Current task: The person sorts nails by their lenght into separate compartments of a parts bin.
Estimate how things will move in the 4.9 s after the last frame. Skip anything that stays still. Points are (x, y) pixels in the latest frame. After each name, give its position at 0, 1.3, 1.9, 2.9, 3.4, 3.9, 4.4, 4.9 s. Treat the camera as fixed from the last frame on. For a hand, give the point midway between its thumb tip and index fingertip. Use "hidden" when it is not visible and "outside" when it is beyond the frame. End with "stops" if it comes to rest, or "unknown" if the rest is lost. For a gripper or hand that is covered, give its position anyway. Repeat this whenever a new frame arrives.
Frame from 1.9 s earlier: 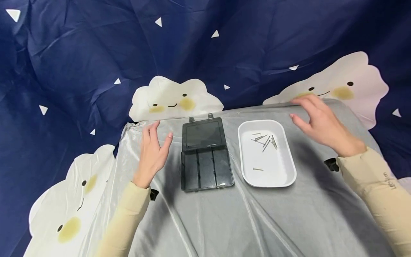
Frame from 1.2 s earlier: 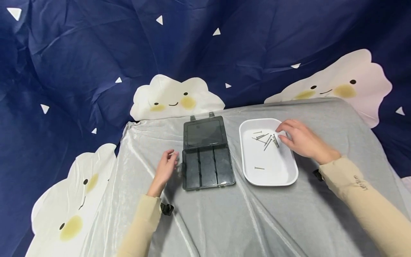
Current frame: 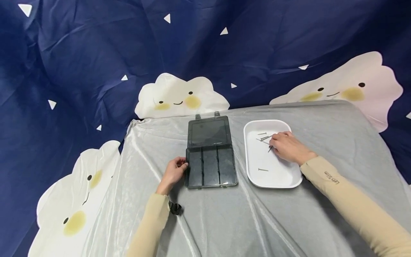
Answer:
long metal nail: hidden (268, 164) (267, 167) (267, 162) (262, 155) (256, 152) (250, 147) (241, 145)
right hand: (277, 148) (277, 162) (277, 167) (275, 165) (271, 159) (263, 155) (257, 151) (247, 149)

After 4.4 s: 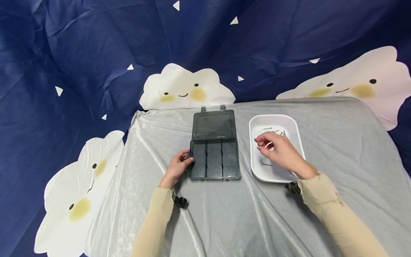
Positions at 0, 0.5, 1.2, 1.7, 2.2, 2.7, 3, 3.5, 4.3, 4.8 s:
long metal nail: (257, 141) (247, 139) (227, 140) (218, 143) (213, 143) (213, 143) (212, 144) (211, 146) (217, 151) (217, 151)
right hand: (263, 146) (253, 144) (232, 144) (223, 146) (220, 147) (220, 148) (220, 148) (220, 149) (223, 145) (234, 139)

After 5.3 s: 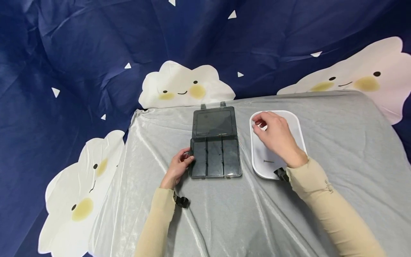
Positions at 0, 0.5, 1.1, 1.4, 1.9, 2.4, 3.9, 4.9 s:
right hand: (259, 122) (274, 113) (275, 121) (274, 128) (275, 133) (275, 133) (273, 136) (274, 128)

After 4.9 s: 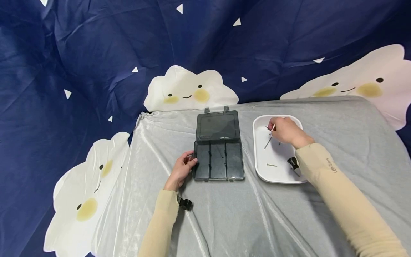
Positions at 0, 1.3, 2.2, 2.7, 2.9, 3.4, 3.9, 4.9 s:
long metal nail: (268, 128) (256, 123) (242, 128) (232, 134) (229, 137) (225, 143) (221, 151) (219, 154)
right hand: (277, 131) (265, 126) (249, 130) (237, 137) (233, 140) (229, 146) (226, 152) (223, 154)

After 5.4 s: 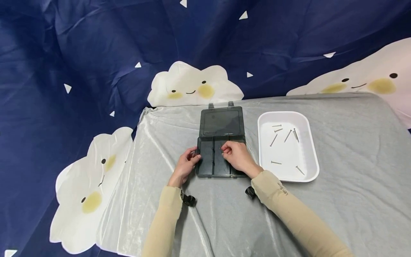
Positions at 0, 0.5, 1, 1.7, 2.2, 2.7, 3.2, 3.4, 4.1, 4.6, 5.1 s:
right hand: (228, 152) (234, 146) (251, 133) (272, 126) (276, 138) (278, 142) (277, 142) (278, 144) (280, 148) stops

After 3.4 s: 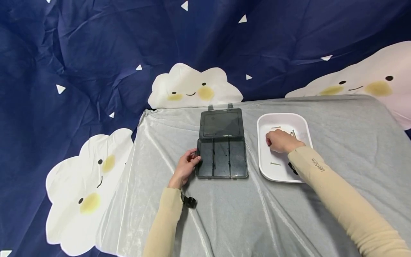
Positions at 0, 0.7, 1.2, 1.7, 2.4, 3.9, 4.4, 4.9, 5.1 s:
long metal nail: hidden (271, 149) (271, 150) (271, 149) (271, 148) (271, 141) (266, 137) (260, 134) (258, 134)
right hand: (277, 146) (279, 150) (279, 151) (279, 150) (279, 149) (278, 143) (274, 139) (267, 136) (265, 136)

